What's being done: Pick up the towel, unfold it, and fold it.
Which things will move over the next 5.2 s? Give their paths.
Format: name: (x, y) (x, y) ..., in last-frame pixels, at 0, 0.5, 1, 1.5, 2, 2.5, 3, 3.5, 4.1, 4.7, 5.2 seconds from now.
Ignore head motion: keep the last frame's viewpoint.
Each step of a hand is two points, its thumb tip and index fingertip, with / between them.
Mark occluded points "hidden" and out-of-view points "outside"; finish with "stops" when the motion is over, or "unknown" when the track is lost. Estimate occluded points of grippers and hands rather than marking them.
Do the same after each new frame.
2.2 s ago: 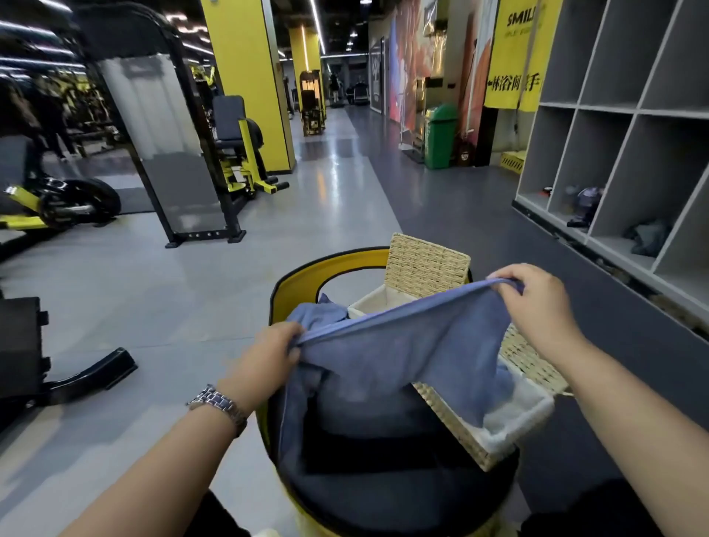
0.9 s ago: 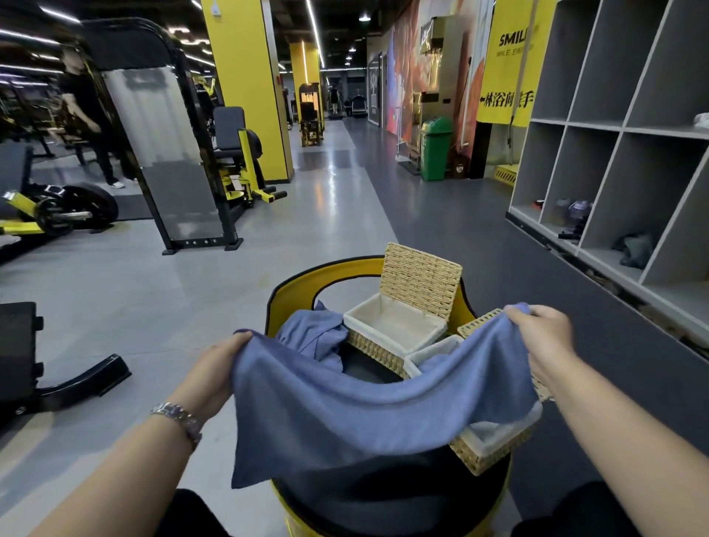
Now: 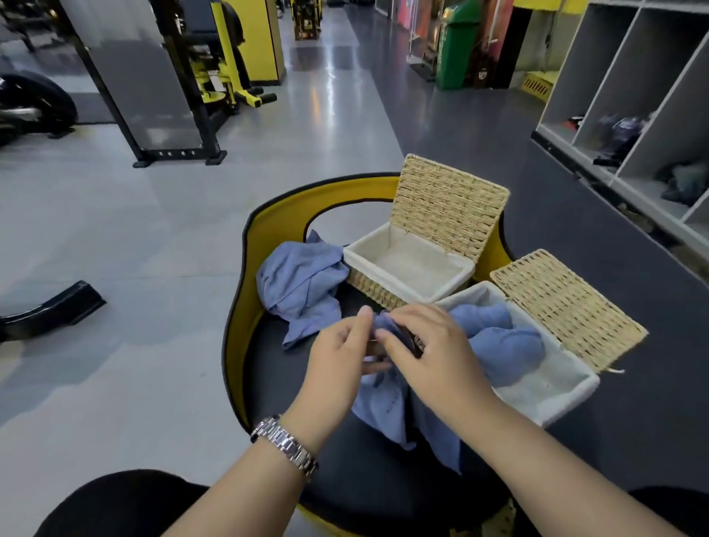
blue towel: (393, 399) (407, 391) (443, 385) (423, 362) (418, 431) (411, 421) (409, 529) (351, 371) (351, 397) (340, 407) (328, 416)
left hand: (370, 307)/(394, 333) (384, 339)/(396, 332) (359, 407)/(344, 408) (288, 333)/(280, 335) (246, 322)/(244, 322) (205, 325)/(206, 300) (183, 342)/(173, 355) (261, 310)/(258, 312) (246, 408)/(259, 399) (256, 416)/(253, 429) (275, 427)/(259, 434)
right hand: (380, 329)/(381, 324) (405, 323)/(391, 322) (489, 274)/(474, 273) (547, 300)/(531, 290) (593, 309)/(593, 310) (619, 327)/(616, 330) (624, 349)/(627, 350) (432, 303)/(428, 299) (460, 386)/(439, 391) (395, 391)/(380, 387) (278, 365)/(262, 369)

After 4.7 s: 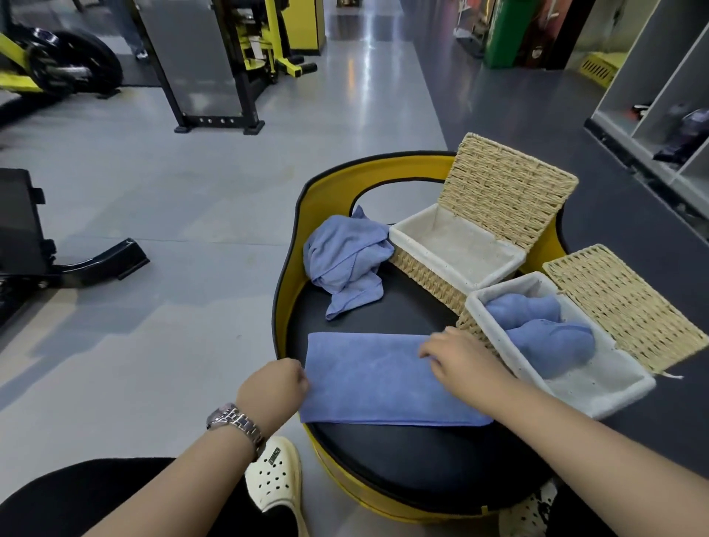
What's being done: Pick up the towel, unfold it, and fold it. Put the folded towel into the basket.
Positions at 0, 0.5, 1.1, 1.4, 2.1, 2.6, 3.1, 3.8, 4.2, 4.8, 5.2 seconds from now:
blue towel: (382, 379) (365, 382) (444, 355) (442, 373) (412, 389) (421, 382) (425, 404) (618, 356) (609, 371) (603, 376) (595, 368)
left hand: (302, 378)/(299, 390) (319, 391)/(305, 395) (479, 398)/(466, 376) (438, 428)/(428, 422) (385, 374)/(381, 328) (369, 370)/(385, 363) (396, 421)/(394, 375) (568, 384)/(554, 350) (564, 381)/(555, 355) (560, 359)/(548, 347) (363, 323)/(368, 320)
right hand: (438, 369)/(423, 364) (323, 333)/(306, 336) (491, 339)/(475, 342) (475, 376)/(485, 388) (430, 384)/(443, 337) (467, 380)/(455, 372) (445, 424)/(438, 378) (612, 369)/(582, 339) (603, 373)/(588, 359) (610, 359)/(585, 352) (442, 308)/(440, 314)

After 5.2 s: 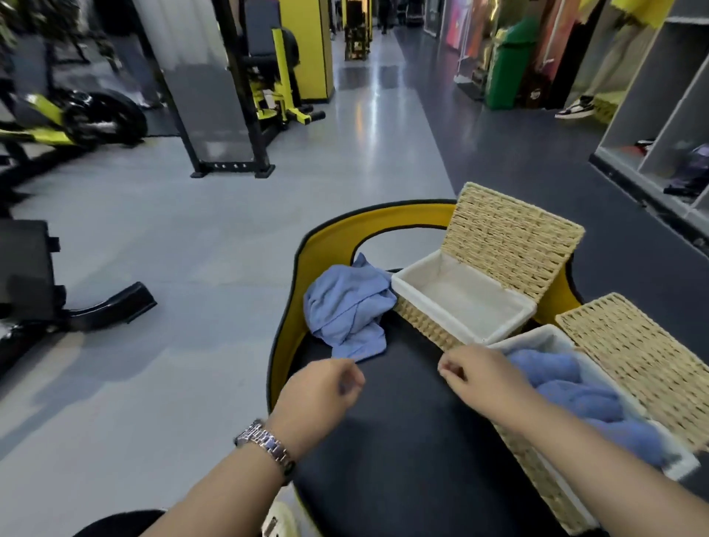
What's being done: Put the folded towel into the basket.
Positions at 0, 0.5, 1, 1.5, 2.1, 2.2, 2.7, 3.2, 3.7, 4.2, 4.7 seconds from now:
blue towel: (347, 303) (341, 303) (362, 334) (412, 417) (405, 417) (400, 420) (404, 430) (448, 450) (494, 443) (520, 430) (497, 447)
left hand: (360, 388)/(364, 385) (313, 367)/(317, 362) (391, 371)/(375, 326) (402, 467)/(406, 463) (376, 413)/(399, 381) (378, 433)/(408, 424) (412, 474)/(405, 448) (457, 438)/(435, 431) (448, 416)/(432, 418) (314, 321)/(339, 315) (146, 337)/(190, 322)
right hand: (445, 370)/(443, 377) (384, 298)/(378, 296) (410, 328)/(406, 327) (478, 476)/(494, 487) (427, 445)/(418, 442) (429, 475)/(418, 473) (418, 445)/(422, 450) (486, 378)/(475, 376) (540, 362)/(524, 359) outside outside

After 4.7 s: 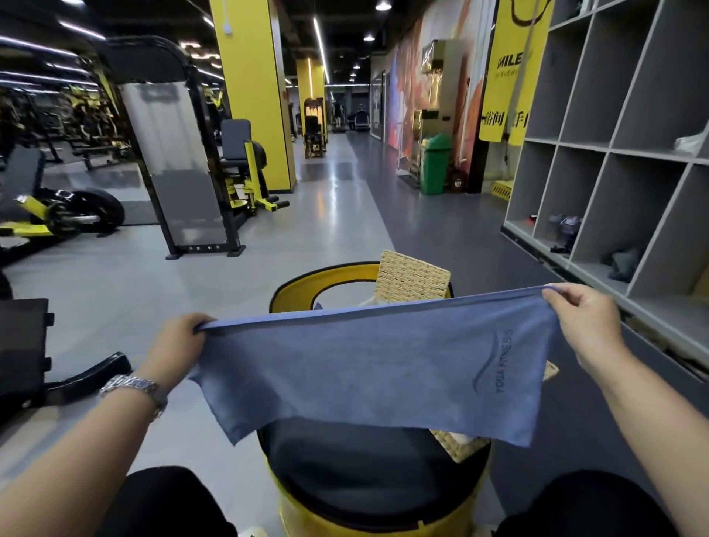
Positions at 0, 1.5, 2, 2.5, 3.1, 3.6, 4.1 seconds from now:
blue towel: (377, 365) (364, 397) (362, 407) (381, 382) (379, 365) (355, 356) (359, 375)
left hand: (194, 335)/(216, 328) (362, 346)/(357, 357) (353, 365)/(368, 359) (363, 382)/(363, 379) (300, 362)/(310, 357) (272, 310)/(270, 309) (258, 328)/(246, 333)
right hand: (544, 290)/(539, 287) (367, 347)/(362, 348) (366, 360)/(362, 353) (392, 326)/(383, 322) (432, 314)/(421, 311) (433, 301)/(425, 295) (459, 309)/(448, 303)

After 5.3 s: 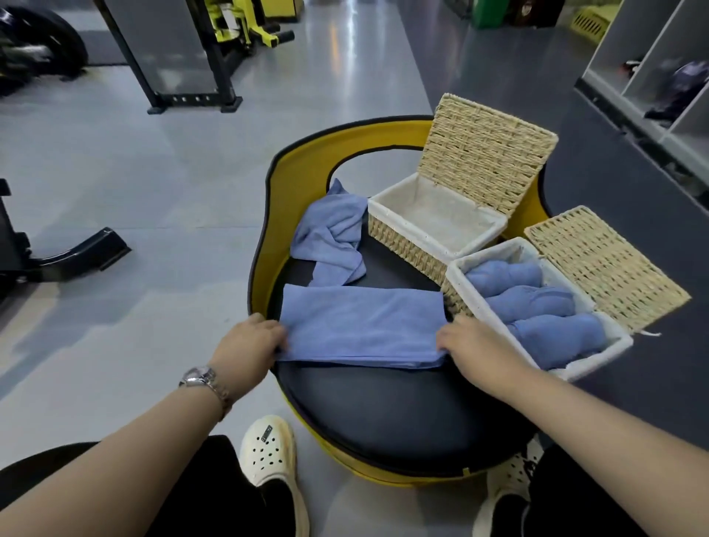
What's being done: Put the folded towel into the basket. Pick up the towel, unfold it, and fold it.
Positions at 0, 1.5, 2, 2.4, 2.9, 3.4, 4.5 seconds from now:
blue towel: (361, 327) (406, 315) (385, 341) (380, 346) (385, 342) (388, 360) (419, 215)
left hand: (263, 366)/(277, 358) (419, 348)/(414, 328) (361, 339)/(346, 349) (353, 335)/(346, 302) (333, 344)/(349, 336) (364, 379)/(363, 340) (403, 209)/(401, 204)
right hand: (460, 350)/(449, 358) (457, 289)/(445, 296) (425, 349)/(419, 353) (401, 322)/(403, 285) (440, 335)/(423, 331) (408, 373)/(401, 326) (420, 216)/(415, 208)

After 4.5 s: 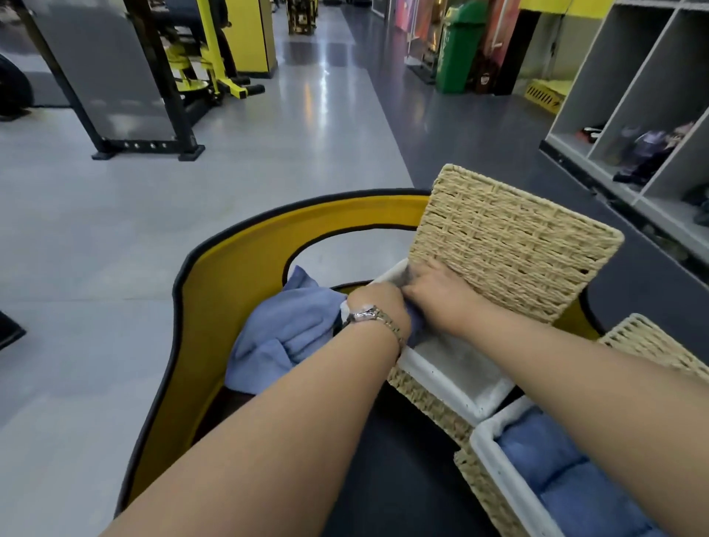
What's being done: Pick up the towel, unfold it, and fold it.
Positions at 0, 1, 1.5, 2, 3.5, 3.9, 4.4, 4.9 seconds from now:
blue towel: (282, 330) (298, 347) (363, 467) (367, 482) (434, 491) (443, 518) outside outside
left hand: (392, 313)/(387, 302) outside/(243, 505) outside/(380, 536) outside unknown
right hand: (413, 318)/(406, 305) (309, 407)/(312, 411) outside outside unknown

